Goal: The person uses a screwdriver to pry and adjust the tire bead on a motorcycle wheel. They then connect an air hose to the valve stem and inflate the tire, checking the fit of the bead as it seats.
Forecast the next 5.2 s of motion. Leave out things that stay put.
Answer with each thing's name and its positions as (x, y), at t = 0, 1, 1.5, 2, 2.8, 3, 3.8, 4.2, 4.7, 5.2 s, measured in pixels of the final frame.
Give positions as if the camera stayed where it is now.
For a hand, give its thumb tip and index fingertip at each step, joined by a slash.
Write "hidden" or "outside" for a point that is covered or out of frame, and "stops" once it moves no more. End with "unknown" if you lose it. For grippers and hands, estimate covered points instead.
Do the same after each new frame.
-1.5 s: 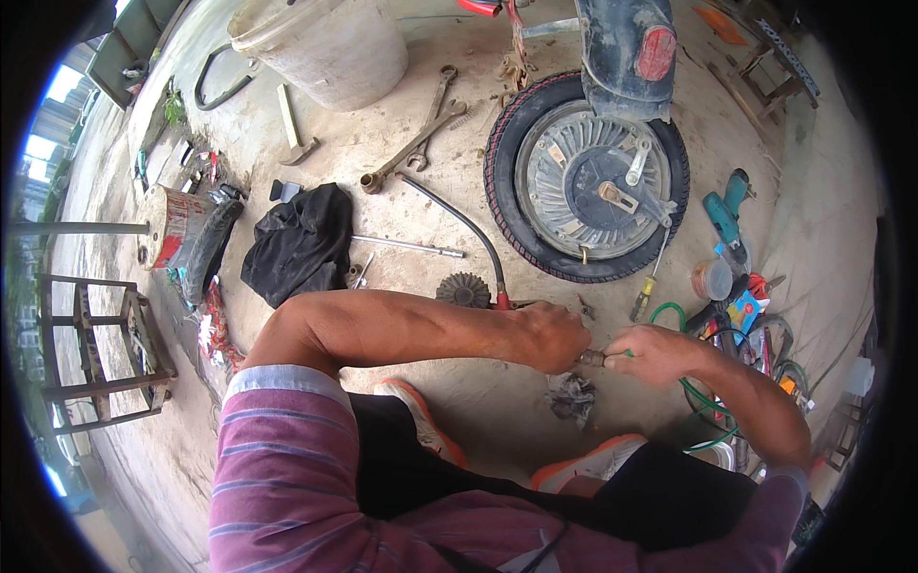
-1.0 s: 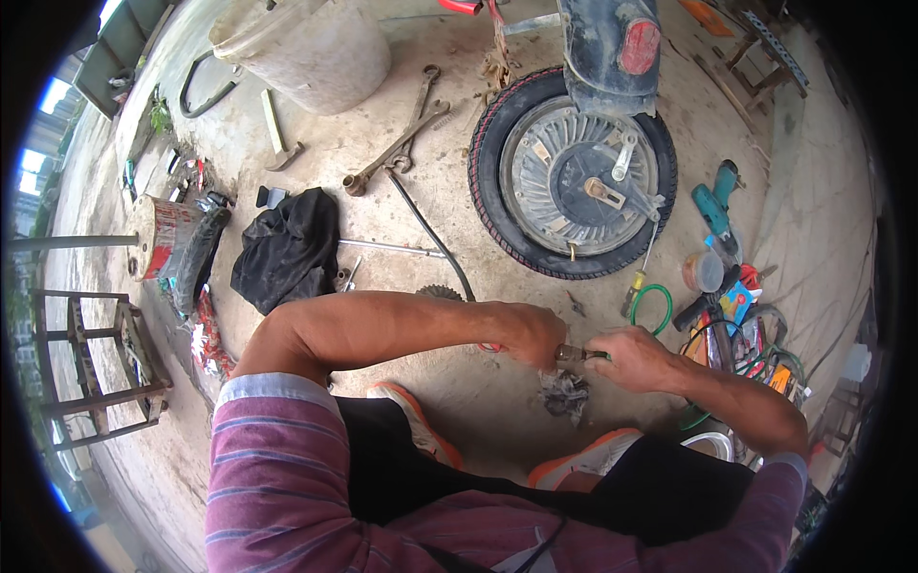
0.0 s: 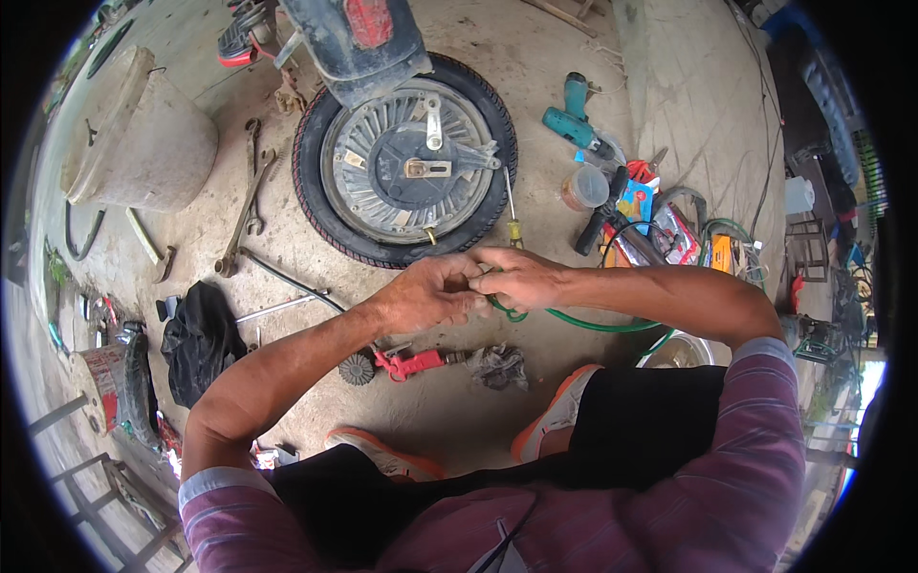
green air hose: (574, 321) (548, 330) (543, 326) (537, 343) (480, 358) (480, 356) (479, 345) (479, 344) (478, 339) (472, 340)
left hand: (481, 301)/(483, 292) (438, 266)/(435, 271) (441, 249)/(444, 264) (440, 263)/(449, 273) (423, 259)/(422, 275) (427, 257)/(426, 276) (418, 242)/(426, 230) (415, 248)/(424, 233) stops
right hand: (475, 285)/(464, 278) (455, 288)/(460, 312) (451, 265)/(456, 287) (456, 280)/(456, 300) (428, 284)/(433, 285) (430, 282)/(434, 284) (439, 260)/(439, 267) (435, 262)/(436, 268) (439, 257)/(442, 271) (435, 257)/(433, 273)

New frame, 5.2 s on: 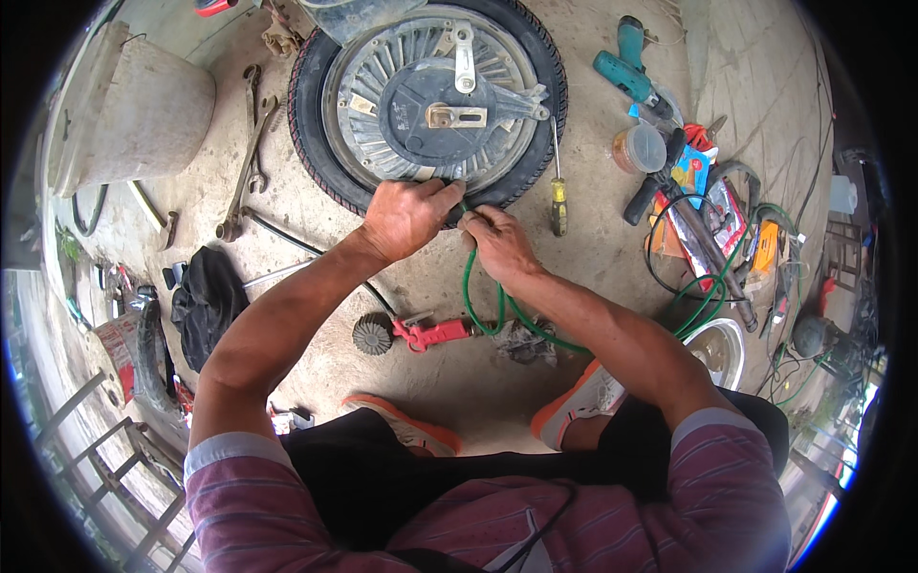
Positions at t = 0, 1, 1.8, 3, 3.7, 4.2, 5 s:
green air hose: (502, 315) (525, 299) (533, 296) (572, 329) (574, 315) (575, 302) (576, 300)
right hand: (465, 217)/(462, 234) (478, 205)/(484, 216) (464, 214)/(476, 220) (608, 271)/(594, 264) (650, 292)/(648, 293) (645, 234)/(640, 239) (633, 224)/(623, 199)

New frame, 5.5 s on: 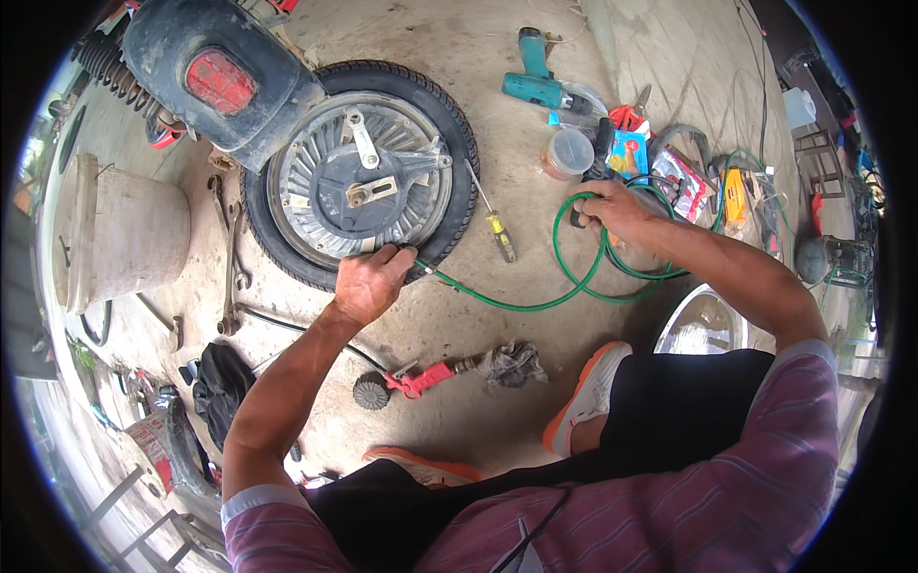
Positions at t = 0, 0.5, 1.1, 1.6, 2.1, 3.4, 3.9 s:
green air hose: (539, 307) (535, 313) (540, 317) (532, 289) (519, 257) (527, 250) (525, 250)
right hand: (581, 208)/(569, 200) (568, 209)/(574, 228) (533, 196)/(549, 217) (508, 147)/(520, 172) (438, 128)/(466, 107) (442, 128)/(473, 94) (441, 127)/(477, 91)

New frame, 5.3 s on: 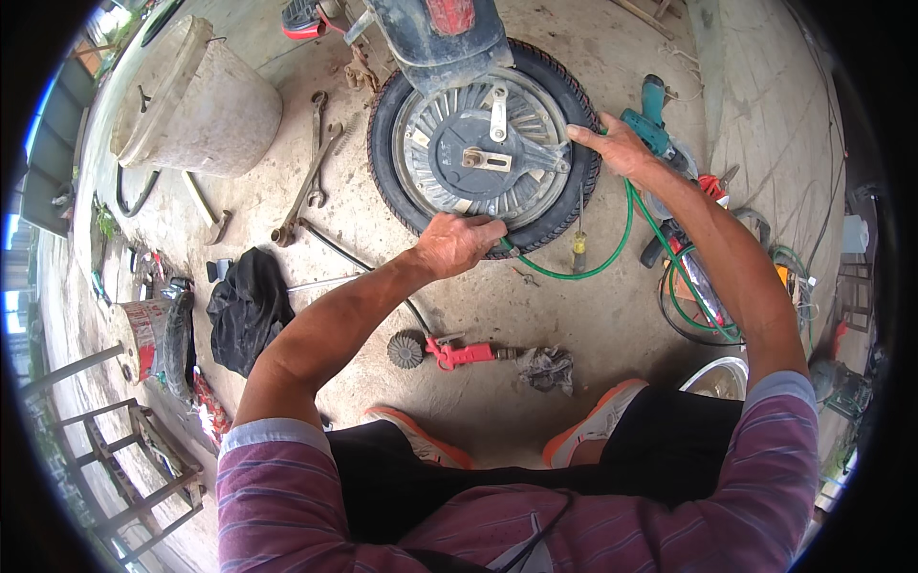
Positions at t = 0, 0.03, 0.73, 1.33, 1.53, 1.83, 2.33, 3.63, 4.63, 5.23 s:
green air hose: (601, 268) (601, 268) (601, 267) (600, 267) (601, 267) (600, 267) (601, 267) (601, 266) (601, 268) (599, 347)

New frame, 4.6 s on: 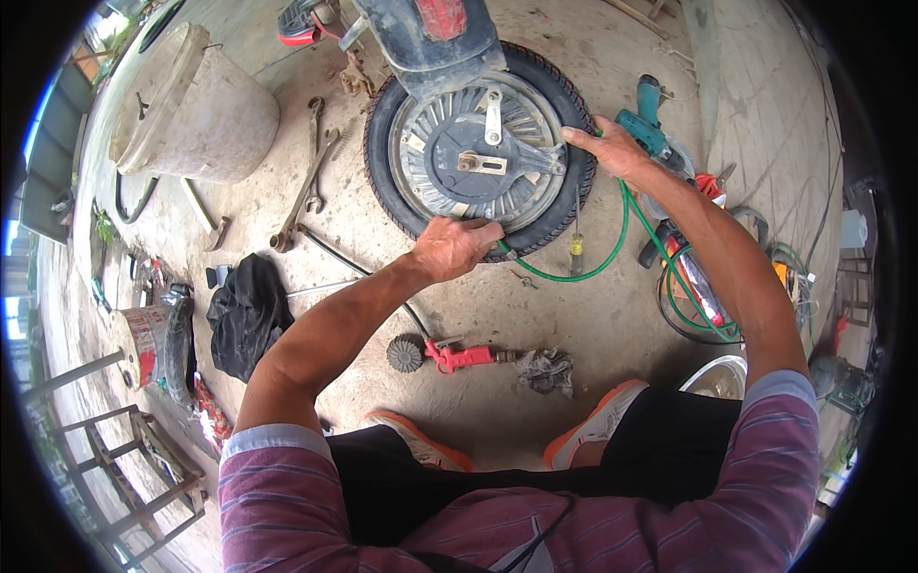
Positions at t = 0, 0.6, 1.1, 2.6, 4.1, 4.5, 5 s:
green air hose: (598, 269) (597, 348) (593, 342) (597, 331) stops
right hand: (562, 133)/(588, 120) (587, 201)/(590, 198) (584, 200)/(584, 203) (575, 226)/(586, 238) (589, 153)/(591, 154) (574, 124)/(559, 128) (572, 122)/(556, 130)

